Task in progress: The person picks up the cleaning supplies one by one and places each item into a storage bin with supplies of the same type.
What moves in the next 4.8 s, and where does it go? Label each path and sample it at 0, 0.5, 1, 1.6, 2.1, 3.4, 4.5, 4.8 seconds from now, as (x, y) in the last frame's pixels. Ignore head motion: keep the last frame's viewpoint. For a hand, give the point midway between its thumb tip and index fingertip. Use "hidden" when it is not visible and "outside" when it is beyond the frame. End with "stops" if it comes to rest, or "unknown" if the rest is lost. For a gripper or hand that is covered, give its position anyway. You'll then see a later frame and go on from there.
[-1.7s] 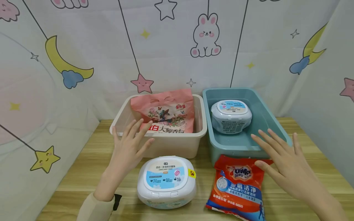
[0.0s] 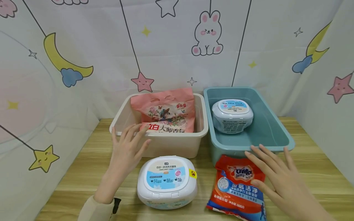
right hand: (243, 166) (245, 172) (245, 177) (242, 181) (241, 184) (237, 197) (234, 199) (234, 199)

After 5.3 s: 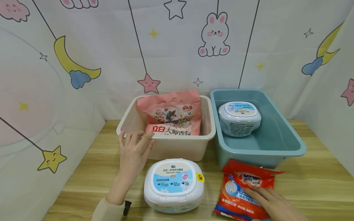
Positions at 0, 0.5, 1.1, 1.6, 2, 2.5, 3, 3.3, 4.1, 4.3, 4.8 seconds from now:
red laundry detergent bag: (247, 190) (247, 191) (247, 191) (248, 190) (248, 190) (249, 193) (250, 195) (251, 194) (254, 196) (255, 197) (257, 196)
right hand: (243, 204) (241, 205) (241, 205) (240, 206) (240, 207) (240, 206) (239, 207) (239, 206) (243, 214) (244, 216) (247, 217)

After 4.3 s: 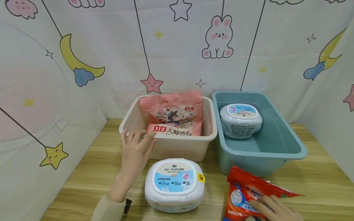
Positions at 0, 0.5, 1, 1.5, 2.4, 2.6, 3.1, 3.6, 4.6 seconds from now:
red laundry detergent bag: (255, 198) (257, 198) (257, 197) (258, 196) (261, 194) (262, 194) (263, 192) (263, 187) (265, 172)
right hand: (244, 218) (246, 218) (245, 216) (246, 216) (250, 216) (251, 219) (254, 213) (254, 212) (259, 196)

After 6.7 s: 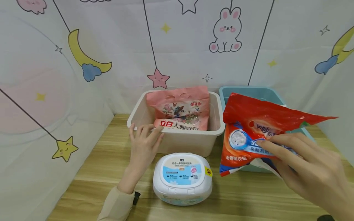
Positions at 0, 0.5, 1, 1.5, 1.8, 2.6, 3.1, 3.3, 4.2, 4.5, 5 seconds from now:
red laundry detergent bag: (262, 133) (254, 125) (246, 122) (237, 118) (231, 112) (218, 103) (210, 99) (207, 99) (200, 97) (197, 98) (193, 101)
right hand: (260, 155) (254, 143) (246, 139) (235, 133) (229, 126) (213, 115) (205, 108) (202, 107) (192, 103) (189, 101) (185, 103)

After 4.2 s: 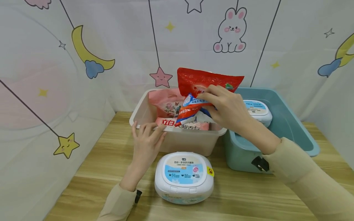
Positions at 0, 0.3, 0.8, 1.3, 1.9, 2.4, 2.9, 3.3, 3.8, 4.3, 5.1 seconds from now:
red laundry detergent bag: (204, 97) (201, 98) (196, 101) (193, 102) (195, 100) (196, 106) (195, 111) (196, 114) stops
right hand: (196, 102) (193, 101) (188, 103) (185, 103) (187, 102) (188, 105) (187, 110) (186, 115) (188, 119) (189, 122) (185, 120)

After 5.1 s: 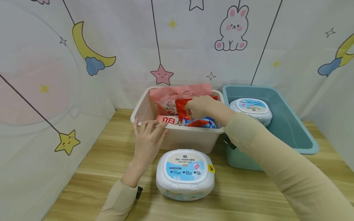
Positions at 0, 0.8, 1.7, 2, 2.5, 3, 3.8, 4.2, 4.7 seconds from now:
left hand: (165, 128) (164, 128) (164, 127) (164, 128) (166, 129) (167, 130) (173, 136) (175, 138) (181, 143)
right hand: (186, 118) (191, 124) (201, 120) (206, 121) (218, 122) (229, 127) (247, 133) (252, 136) (259, 137)

